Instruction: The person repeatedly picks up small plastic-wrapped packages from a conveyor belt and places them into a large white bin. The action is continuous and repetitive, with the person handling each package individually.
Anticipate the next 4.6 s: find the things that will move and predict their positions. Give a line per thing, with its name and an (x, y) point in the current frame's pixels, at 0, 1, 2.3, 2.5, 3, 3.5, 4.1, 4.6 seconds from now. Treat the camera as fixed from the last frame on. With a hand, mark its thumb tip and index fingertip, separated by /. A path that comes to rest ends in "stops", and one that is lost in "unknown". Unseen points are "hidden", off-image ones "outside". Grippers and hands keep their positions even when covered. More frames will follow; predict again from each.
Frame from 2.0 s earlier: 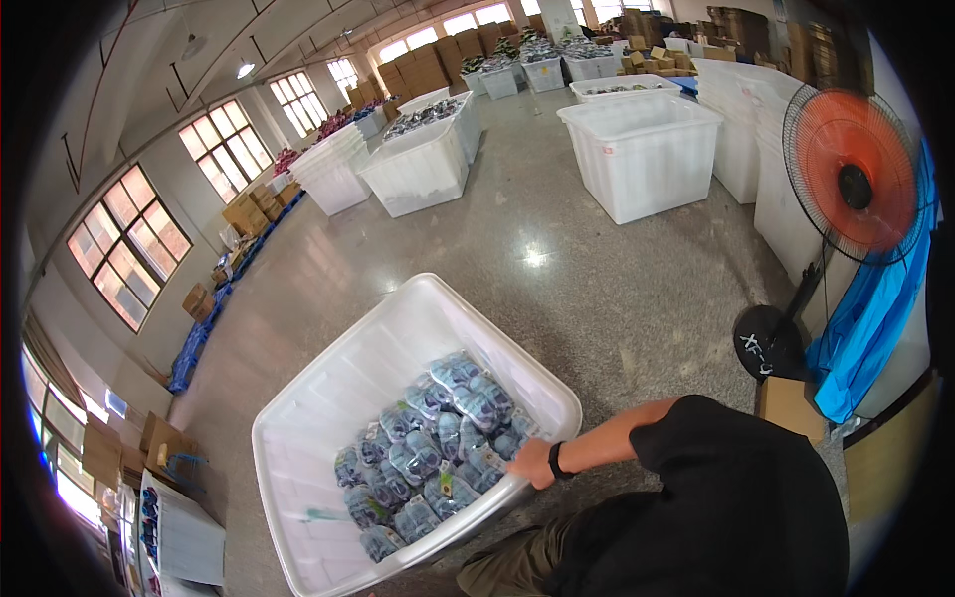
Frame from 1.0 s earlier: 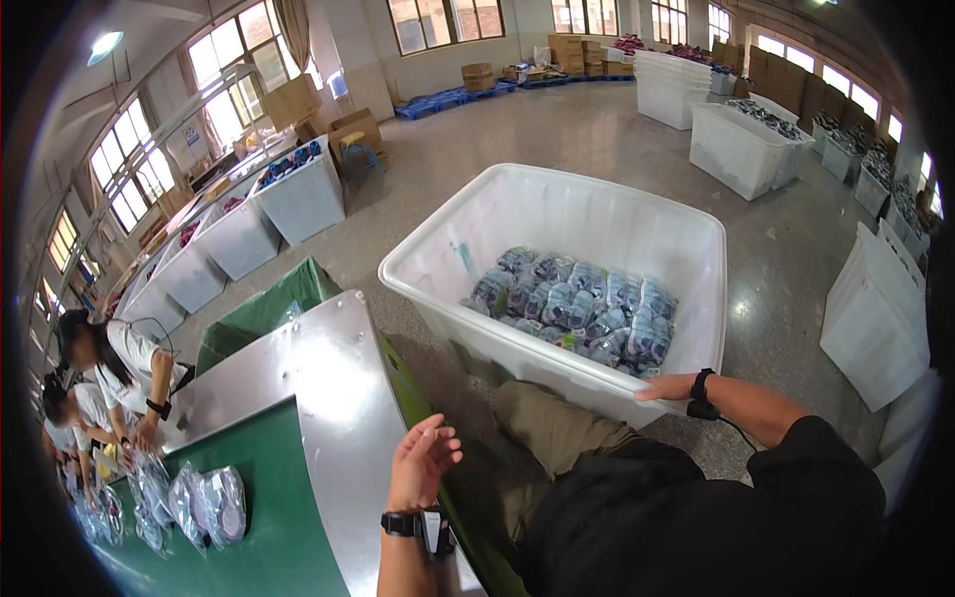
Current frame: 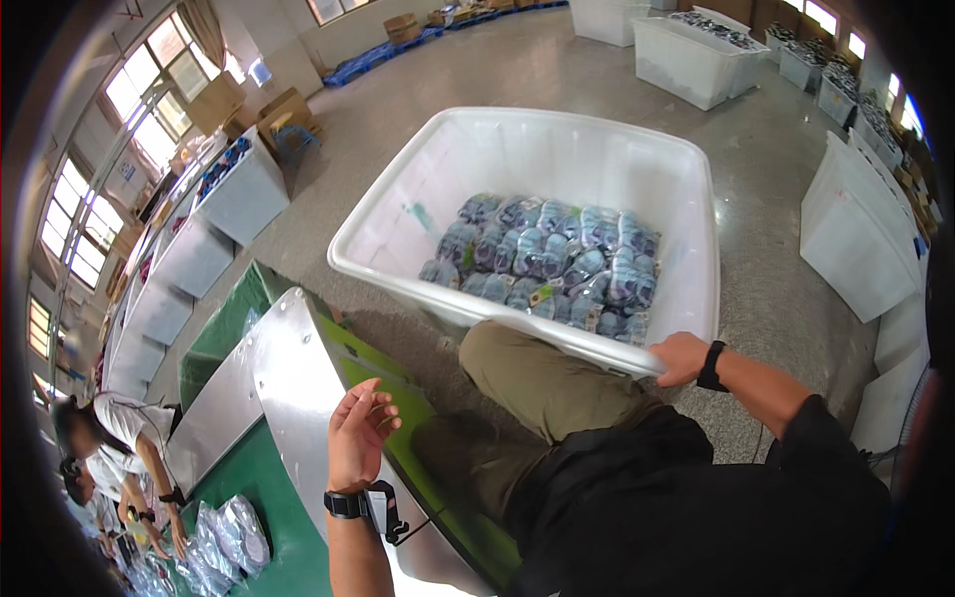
large white plastic bin: (534, 239) (510, 241) stops
plastic-wrapped pair of blue shoes: (243, 534) (243, 534) (287, 529) (288, 532) (347, 528) (336, 520) (340, 519) (353, 527)
left hand: (363, 394)/(374, 383) (324, 452)/(332, 442) (264, 531)/(258, 548) (275, 532)/(279, 548) (326, 556)/(298, 556) (315, 530)/(301, 547) (317, 538)/(304, 548) (329, 540)/(342, 528)
right hand: (662, 381)/(662, 361) (536, 357)/(507, 337) (389, 431)/(385, 446) (399, 449)/(395, 459) (412, 467)/(412, 468) (410, 466)/(408, 465) (409, 465)/(407, 464) (380, 448)/(387, 450)

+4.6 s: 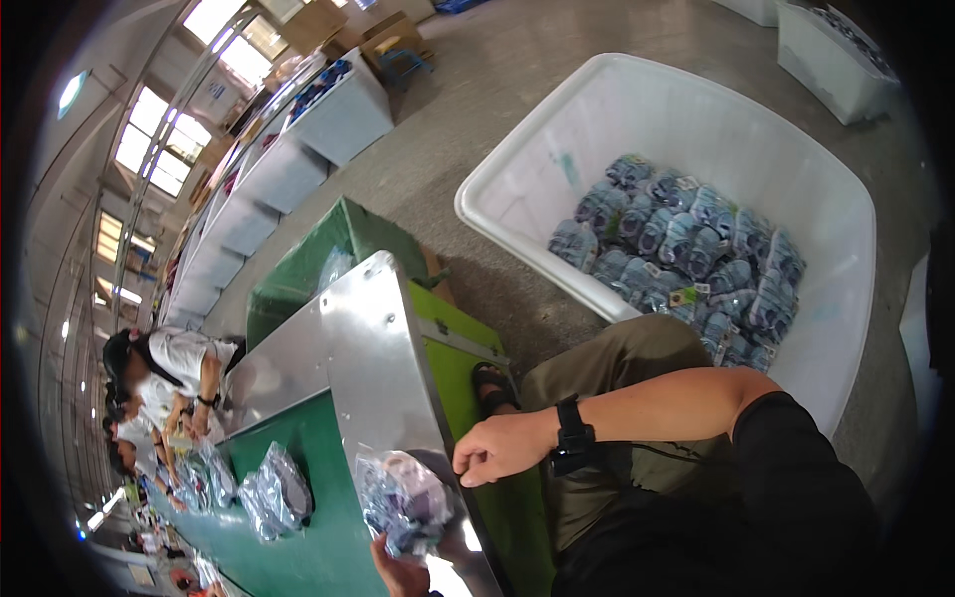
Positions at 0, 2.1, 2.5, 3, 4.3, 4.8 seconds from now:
plastic-wrapped pair of blue shoes: (406, 500) (658, 172) (633, 162) stops
plastic-wrapped pair of blue shoes: (282, 491) (282, 491) (282, 491) (282, 491) (402, 490) (448, 485)
left hand: (381, 533)/(398, 518) (425, 480)/(420, 467) (426, 484)/(422, 469) (417, 485)/(420, 472) (365, 530)/(349, 519) (414, 520)/(400, 492)
right hand: (466, 482)/(471, 475) (694, 179)/(696, 183) (684, 211)/(687, 211) (650, 283)/(623, 296) (530, 408)/(522, 413) (517, 438)/(513, 433)

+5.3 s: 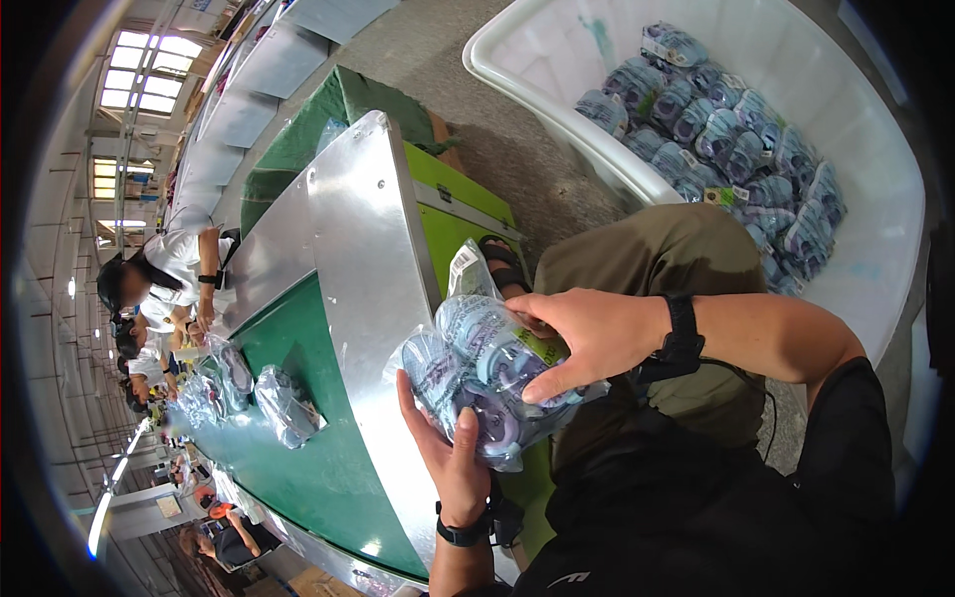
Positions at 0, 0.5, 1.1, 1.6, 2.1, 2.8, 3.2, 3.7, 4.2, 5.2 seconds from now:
plastic-wrapped pair of blue shoes: (489, 373) (495, 375) (484, 377) (514, 327) (494, 276) (723, 142) (695, 130) (645, 66) stops
plastic-wrapped pair of blue shoes: (286, 406) (286, 406) (286, 406) (286, 406) (286, 406) (286, 406) (286, 406) (286, 406) (286, 406) (385, 405)
left hand: (468, 413)/(407, 370) (468, 431)/(402, 380) (457, 445)/(403, 391) (450, 403)/(447, 369) (447, 400)/(446, 354) (413, 385)/(418, 365) (423, 391)/(424, 368) (430, 394)/(426, 376) (336, 412)/(318, 408) (355, 456)/(348, 436)
right hand: (530, 386)/(515, 316) (545, 347)/(510, 330) (529, 347)/(510, 338) (492, 315)/(502, 347) (522, 307)/(494, 291) (760, 144)/(759, 143) (734, 114)/(734, 121) (708, 127)/(709, 129) (739, 159)/(704, 163) (579, 309)/(562, 304)

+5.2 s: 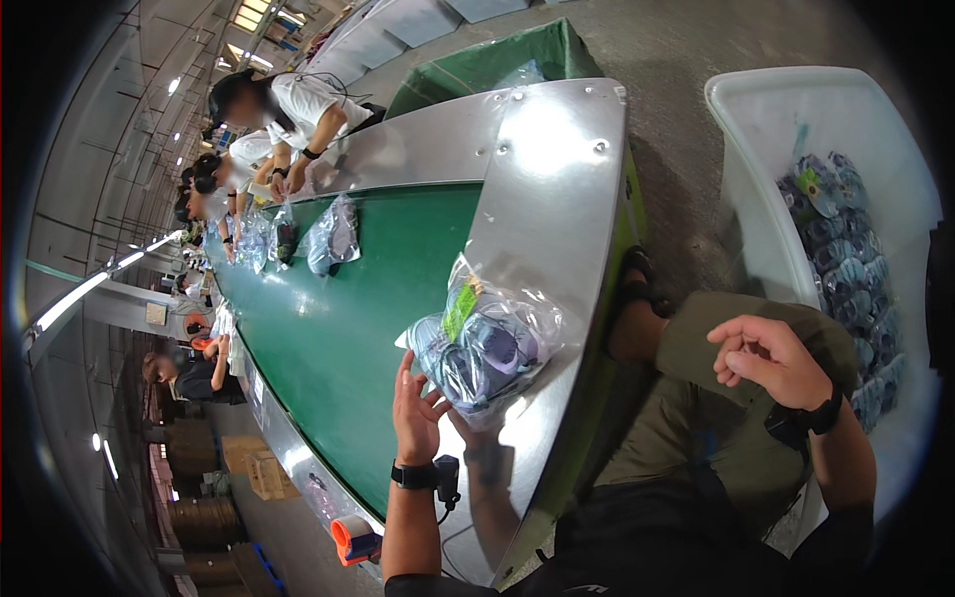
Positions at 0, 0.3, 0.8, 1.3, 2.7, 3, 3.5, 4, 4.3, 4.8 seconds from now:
plastic-wrapped pair of blue shoes: (480, 343) (498, 326) (654, 455) (780, 347) (794, 203) stops
left hand: (414, 376)/(411, 352) (465, 355)/(436, 326) (610, 447)/(606, 334) (587, 342)/(588, 300) (533, 354)/(533, 333) (545, 349)/(545, 330) (568, 344)/(569, 326) (577, 339)/(579, 322) (573, 336)/(575, 320) (550, 363)/(551, 344)
right hand: (734, 354)/(717, 342) (731, 356)/(715, 341) (736, 367)/(697, 365) (844, 368)/(834, 318) (845, 256)/(825, 252) (826, 266)/(787, 267) (748, 264)/(728, 279) (748, 263)/(726, 275) (749, 264)/(726, 272) (797, 280)/(764, 283)

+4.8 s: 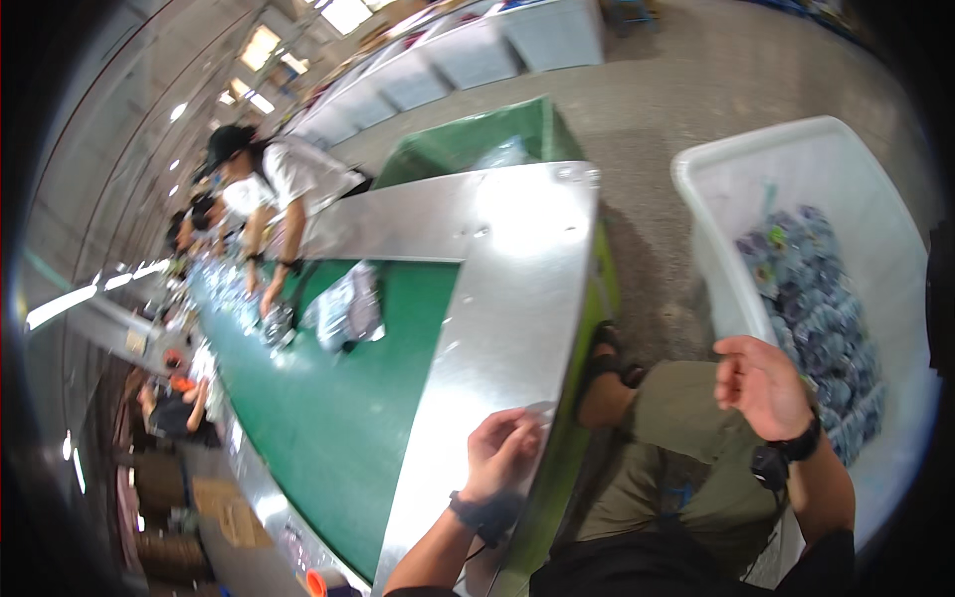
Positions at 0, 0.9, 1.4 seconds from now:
left hand: (523, 430)/(524, 413) (367, 319)/(347, 307) (350, 315)/(329, 325)

